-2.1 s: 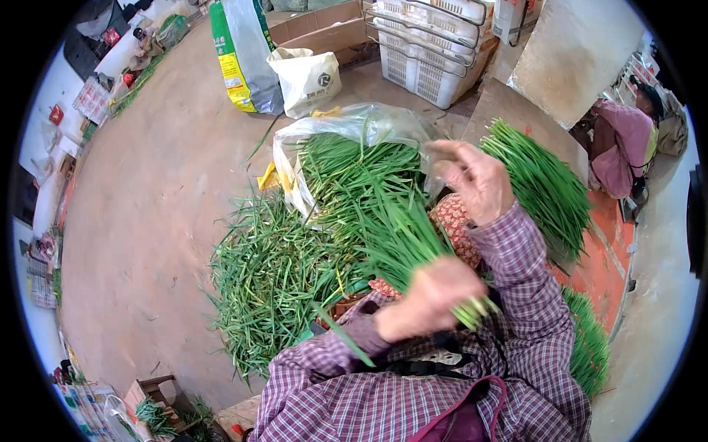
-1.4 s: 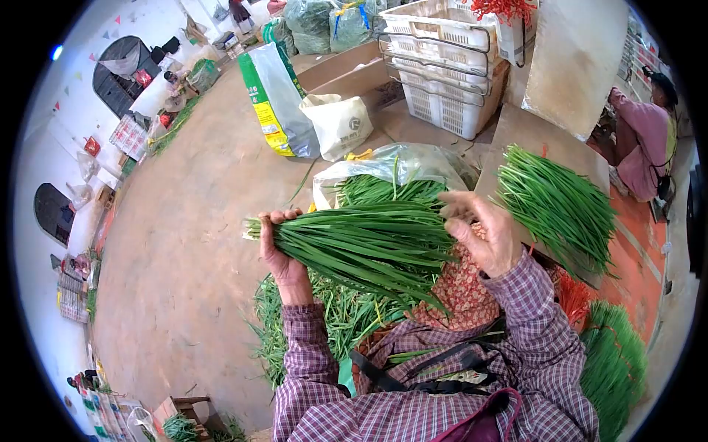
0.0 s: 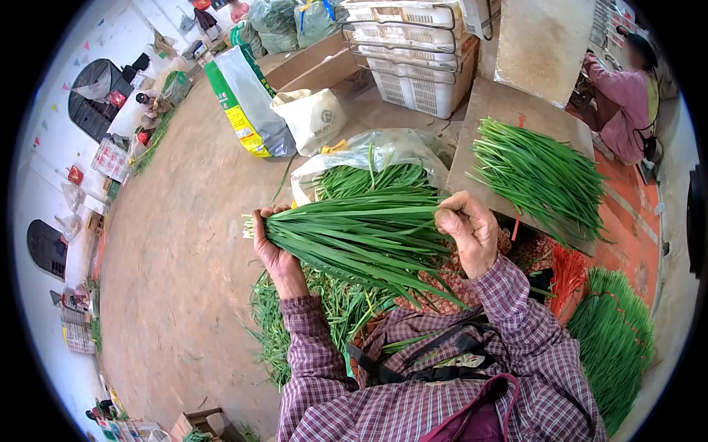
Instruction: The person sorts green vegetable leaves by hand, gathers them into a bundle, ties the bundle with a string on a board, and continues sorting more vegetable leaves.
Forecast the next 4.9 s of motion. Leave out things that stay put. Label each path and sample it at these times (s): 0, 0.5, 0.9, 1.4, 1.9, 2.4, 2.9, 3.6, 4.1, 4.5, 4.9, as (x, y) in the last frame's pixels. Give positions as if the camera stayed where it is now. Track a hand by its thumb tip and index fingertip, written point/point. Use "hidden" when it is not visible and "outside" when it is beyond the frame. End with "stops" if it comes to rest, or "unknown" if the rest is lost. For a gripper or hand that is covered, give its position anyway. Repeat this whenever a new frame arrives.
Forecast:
handful of green chives: (352, 236) (346, 235) (345, 234) (343, 233) (340, 231) (345, 228) (345, 226) (313, 210) (324, 212) (296, 199) (251, 201)
left hand: (252, 212)/(263, 217) (244, 220)/(254, 223) (243, 219)/(253, 222) (244, 219)/(254, 222) (240, 224)/(250, 226) (242, 229)/(250, 229) (246, 230)/(252, 228) (226, 242)/(231, 231) (208, 233)/(216, 223) (170, 189)/(190, 180) (208, 166)/(205, 163)
right hand: (441, 214)/(439, 216) (422, 247)/(427, 237) (411, 248)/(416, 242) (410, 231)/(414, 232) (409, 259)/(419, 248) (425, 240)/(432, 238) (408, 236)/(405, 227) (422, 236)/(418, 233) (445, 220)/(459, 146) (353, 267)/(337, 231) (414, 229)/(421, 182)

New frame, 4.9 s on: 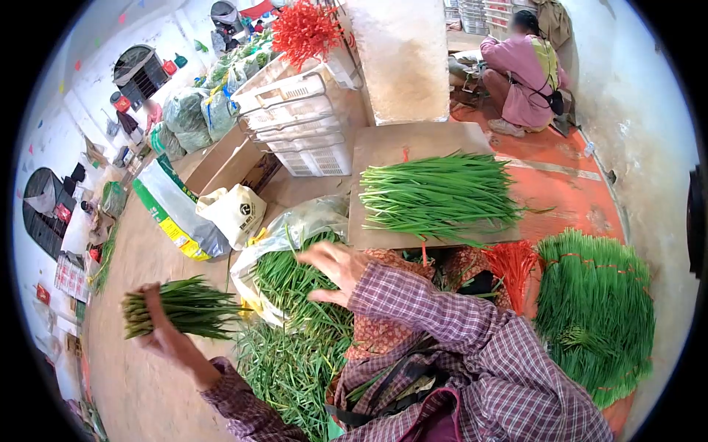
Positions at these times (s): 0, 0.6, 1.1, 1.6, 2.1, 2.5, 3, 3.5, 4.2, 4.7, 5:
handful of green chives: (183, 308) (432, 165) hidden hidden hidden hidden hidden hidden hidden hidden hidden
large bundle of green chives: (438, 196) (438, 196) (430, 188) (426, 181) (425, 189) (429, 190) stops
left hand: (147, 290)/(145, 287) (368, 142)/(379, 138) (319, 153)/(321, 149) (407, 166)/(401, 157) (310, 153)/(326, 153) (354, 140)/(351, 135) (403, 177)/(399, 145) (395, 206)/(397, 196) (382, 196)/(382, 192) (293, 188)/(294, 189) (356, 223)/(354, 184)
right hand: (310, 296)/(302, 257) (437, 179)/(426, 131) (419, 196)/(408, 159) (418, 189)/(413, 145) (415, 204)/(409, 157) (416, 205)/(408, 157) (421, 204)/(416, 159) (419, 204)/(416, 160) (423, 217)/(413, 164) (424, 212)/(414, 165) (424, 211)/(413, 164)

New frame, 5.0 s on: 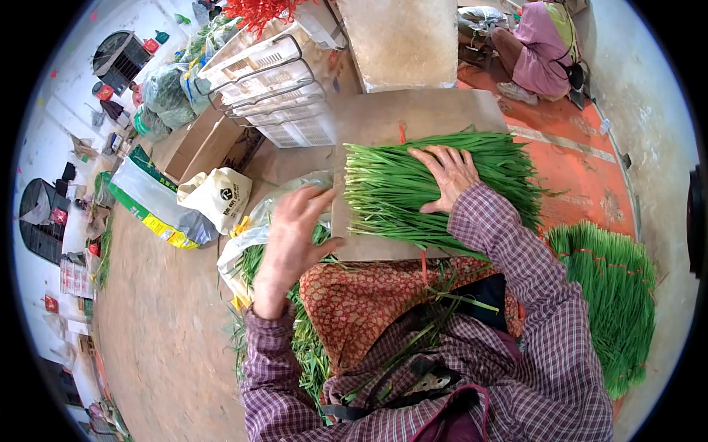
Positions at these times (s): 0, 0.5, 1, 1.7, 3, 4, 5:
large bundle of green chives: (436, 188) (440, 184) (447, 184) (451, 179) (445, 175) (457, 173) (459, 197)
red plastic string: (424, 265) (424, 265) (425, 263) (412, 198) (404, 175) (400, 193) (429, 213)
left hand: (336, 242)/(330, 193) (398, 223)/(418, 152) (407, 215)/(414, 147) (396, 202)/(409, 141) (398, 195)/(390, 143) (411, 137)/(402, 138) (419, 179)/(417, 178)
right hand: (426, 211)/(413, 152) (425, 209)/(418, 153) (438, 266)/(427, 260) (408, 185)/(408, 180) (408, 157)/(414, 153) (411, 170)/(414, 166) (426, 188)/(439, 184)

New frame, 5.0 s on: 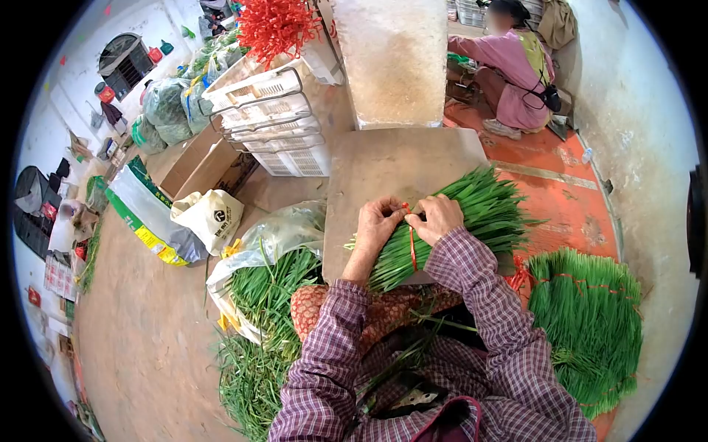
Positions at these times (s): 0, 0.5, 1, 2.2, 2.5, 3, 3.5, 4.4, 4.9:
large bundle of green chives: (439, 227) (439, 228) (440, 233) (442, 233) (438, 230) (438, 223) (427, 224) (445, 223) (383, 259)
red plastic string: (412, 241) (413, 243) (413, 246) (415, 248) (413, 236) (403, 220) (407, 211) (413, 197) (420, 231)
left hand: (403, 211)/(402, 210) (402, 217)/(402, 212) (402, 218)/(402, 215) (420, 245)/(407, 220) (419, 262)/(395, 203) (408, 248)/(398, 212) (409, 207)/(407, 202) (393, 239)/(388, 225) (377, 263)/(419, 263)
right hand: (409, 218)/(422, 215) (410, 219)/(422, 218) (411, 222)/(424, 220) (412, 222)/(421, 216) (405, 212)/(412, 209) (404, 202)/(409, 199) (414, 184)/(415, 183) (408, 200)/(409, 203) (432, 224)/(417, 228)

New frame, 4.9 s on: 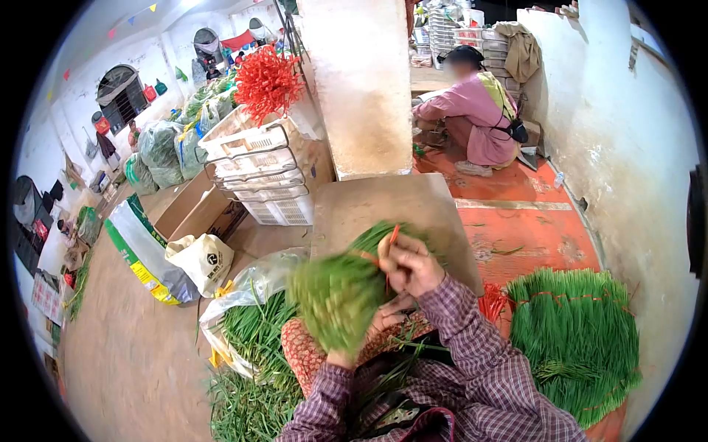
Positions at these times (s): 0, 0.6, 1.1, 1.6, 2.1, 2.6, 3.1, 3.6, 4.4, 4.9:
large bundle of green chives: (356, 282) (353, 154) (337, 192) (426, 253) (434, 251) (427, 252) (425, 255) (427, 251) (425, 256) (427, 257)
red plastic string: (382, 254) (366, 250) (391, 218) (402, 258) (388, 260) (390, 256) (390, 262) (386, 227) (389, 269) (396, 280)
left hand: (353, 288)/(390, 288) (346, 202)/(324, 169) (377, 249)/(356, 222) (399, 257)/(379, 211) (387, 290)/(379, 243) (395, 282)/(386, 240) (390, 279)/(381, 256) (392, 281)/(384, 260) (392, 268)/(383, 257) (399, 282)/(390, 252)
right hand: (390, 248)/(379, 252) (409, 183)/(395, 180) (394, 218)/(387, 219) (406, 254)/(399, 254) (388, 224)/(385, 227) (392, 220)/(388, 221) (384, 229)/(380, 229) (382, 225)/(375, 229) (391, 278)/(384, 277) (394, 305)/(390, 302)

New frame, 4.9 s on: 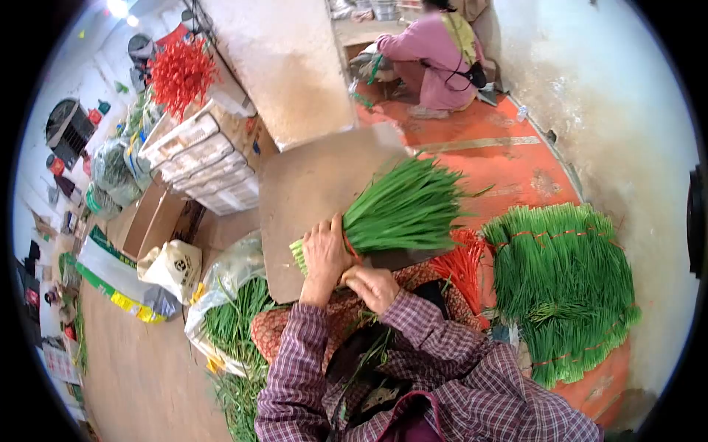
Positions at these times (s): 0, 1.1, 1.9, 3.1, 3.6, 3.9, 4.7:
large bundle of green chives: (385, 215) (423, 230) (508, 266) (519, 268) stops
red plastic string: (352, 250) (429, 241) (521, 284) (526, 235) stops
left hand: (354, 252)/(337, 222) (423, 248)/(410, 166) (549, 293)/(582, 233) (373, 276)/(370, 249) (356, 285)/(355, 269) (350, 295)/(349, 281) (274, 337)/(273, 331)
right hand: (350, 282)/(346, 279) (453, 262)/(489, 203) (523, 291)/(531, 276) (507, 269)/(505, 268) (481, 252)/(484, 253) (469, 262)/(473, 264) (466, 268)/(466, 266)

